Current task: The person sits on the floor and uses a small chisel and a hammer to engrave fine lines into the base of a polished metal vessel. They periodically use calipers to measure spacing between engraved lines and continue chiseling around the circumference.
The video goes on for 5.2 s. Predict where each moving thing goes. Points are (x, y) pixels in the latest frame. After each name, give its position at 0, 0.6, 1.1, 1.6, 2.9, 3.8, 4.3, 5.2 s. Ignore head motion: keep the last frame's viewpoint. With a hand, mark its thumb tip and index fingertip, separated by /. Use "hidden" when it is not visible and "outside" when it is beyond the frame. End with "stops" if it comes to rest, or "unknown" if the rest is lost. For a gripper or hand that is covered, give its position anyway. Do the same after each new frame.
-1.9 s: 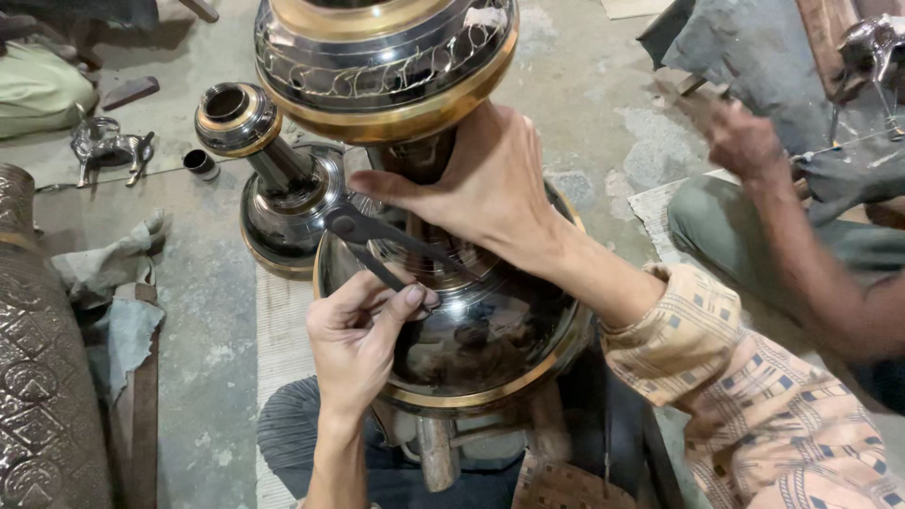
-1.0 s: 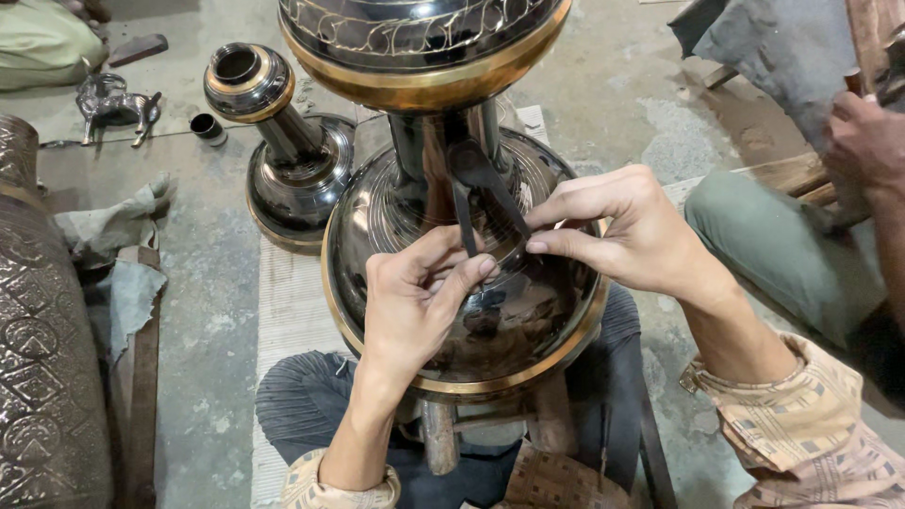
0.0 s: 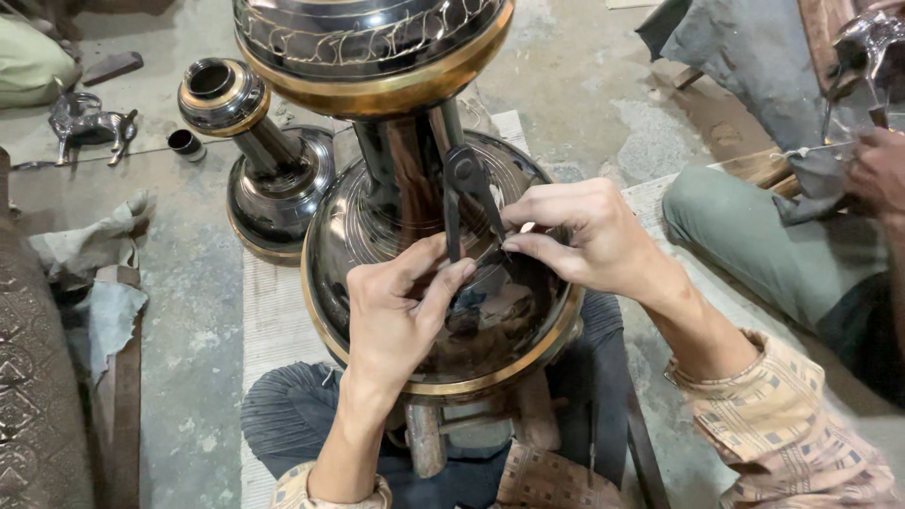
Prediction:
dark metal calipers: (471, 198) (449, 213) (262, 422) hidden hidden hidden hidden hidden
small dark-handled engraving chisel: (593, 450) (593, 450) hidden hidden (529, 279) (530, 281) (526, 280) (533, 278)
left hand: (463, 260)/(460, 231) (454, 265)/(449, 252) (294, 450)/(296, 442) unknown
right hand: (511, 243)/(507, 222) (586, 386)/(609, 376) (582, 445)/(605, 388) (616, 381)/(613, 375) (492, 287)/(505, 247) (484, 291)/(488, 284) (478, 288)/(485, 289) (481, 288)/(487, 292)

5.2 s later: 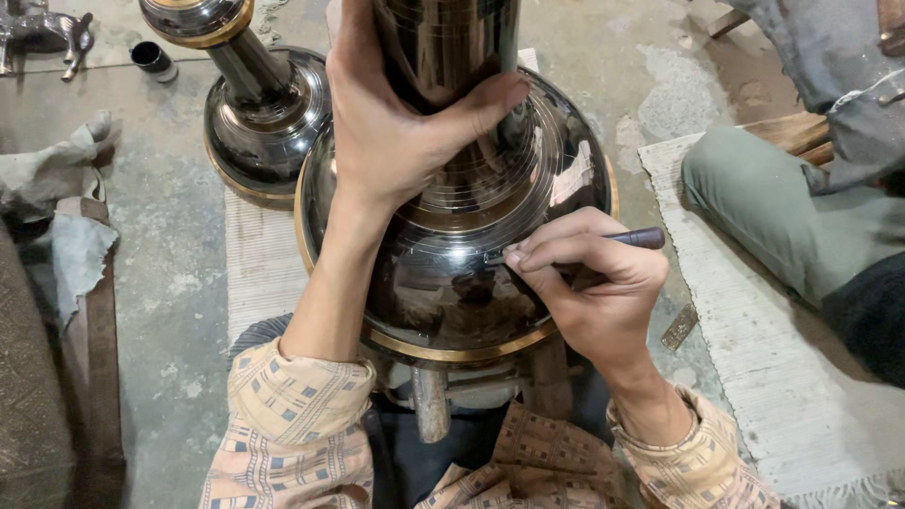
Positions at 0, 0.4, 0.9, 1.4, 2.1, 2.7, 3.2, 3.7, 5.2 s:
small dark-handled engraving chisel: (583, 246) (584, 249) (582, 250) (586, 256) (588, 271) (587, 290) (588, 309) (588, 326) (585, 251)
left hand: (518, 92)/outside (520, 93)/outside (517, 90)/outside (519, 88)/outside (519, 89)/outside (515, 87)/outside (515, 89)/outside (518, 88)/outside (498, 107)/outside
right hand: (517, 254)/(526, 258) (518, 254)/(527, 261) (519, 257)/(527, 262) (521, 266)/(530, 271) (524, 279)/(534, 287) (525, 297)/(538, 308) (533, 309)/(543, 327) (541, 329)/(544, 341) (519, 256)/(529, 263)

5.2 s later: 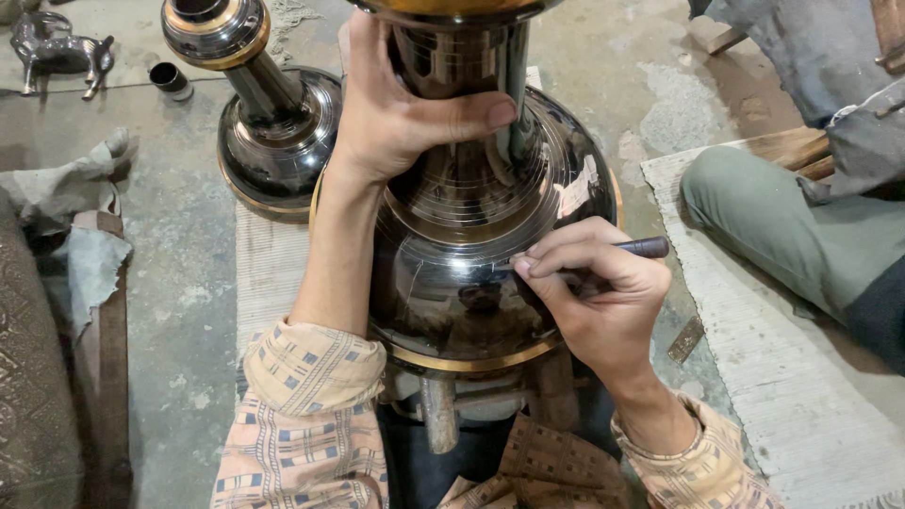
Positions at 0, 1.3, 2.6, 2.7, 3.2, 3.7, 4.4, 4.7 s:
small dark-handled engraving chisel: (587, 256) (587, 262) (586, 281) (586, 283) (588, 296) (587, 304) (586, 310) (587, 319)
left hand: (503, 120)/(441, 3) (496, 118)/outside (494, 115)/outside (494, 116)/outside (491, 114)/outside (492, 113)/outside (493, 108)/outside (494, 112)/(448, 7)
right hand: (523, 261)/(534, 267) (523, 265)/(534, 275) (523, 287)/(536, 296) (523, 285)/(536, 296) (527, 300)/(541, 312) (525, 305)/(541, 319) (527, 311)/(541, 324) (527, 315)/(543, 333)

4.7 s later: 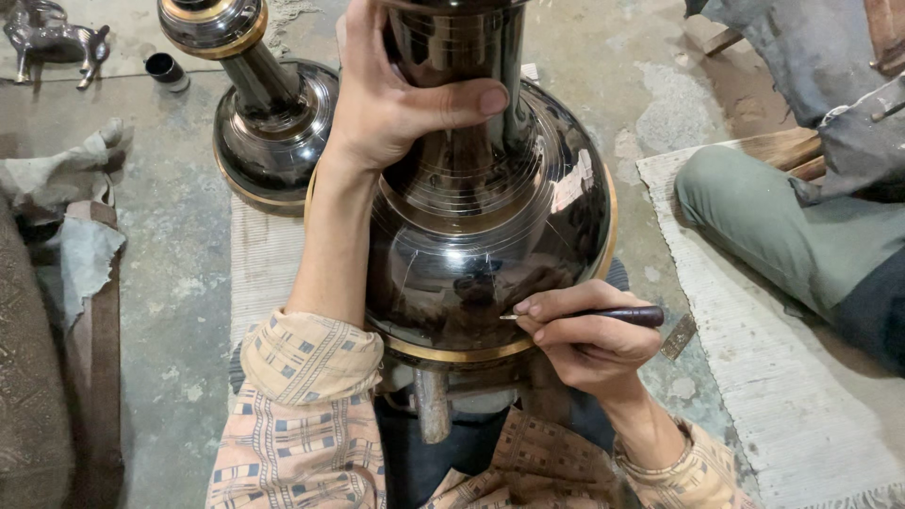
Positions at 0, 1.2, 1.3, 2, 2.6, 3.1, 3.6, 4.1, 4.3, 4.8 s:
small dark-handled engraving chisel: (584, 317) (584, 334) (584, 337) (633, 327) (642, 306) (610, 278) (585, 246) stops
left hand: (494, 109)/(449, 4) (495, 106)/outside (496, 105)/outside (537, 86)/(484, 4) (496, 114)/(506, 14) (524, 79)/outside (523, 73)/outside (518, 76)/(491, 5) stops
right hand: (524, 313)/(540, 330) (532, 335)/(542, 347) (530, 337)/(543, 349) (578, 327)/(594, 341) (582, 314)/(601, 326) (555, 289)/(570, 285) (522, 253)/(536, 253) stops

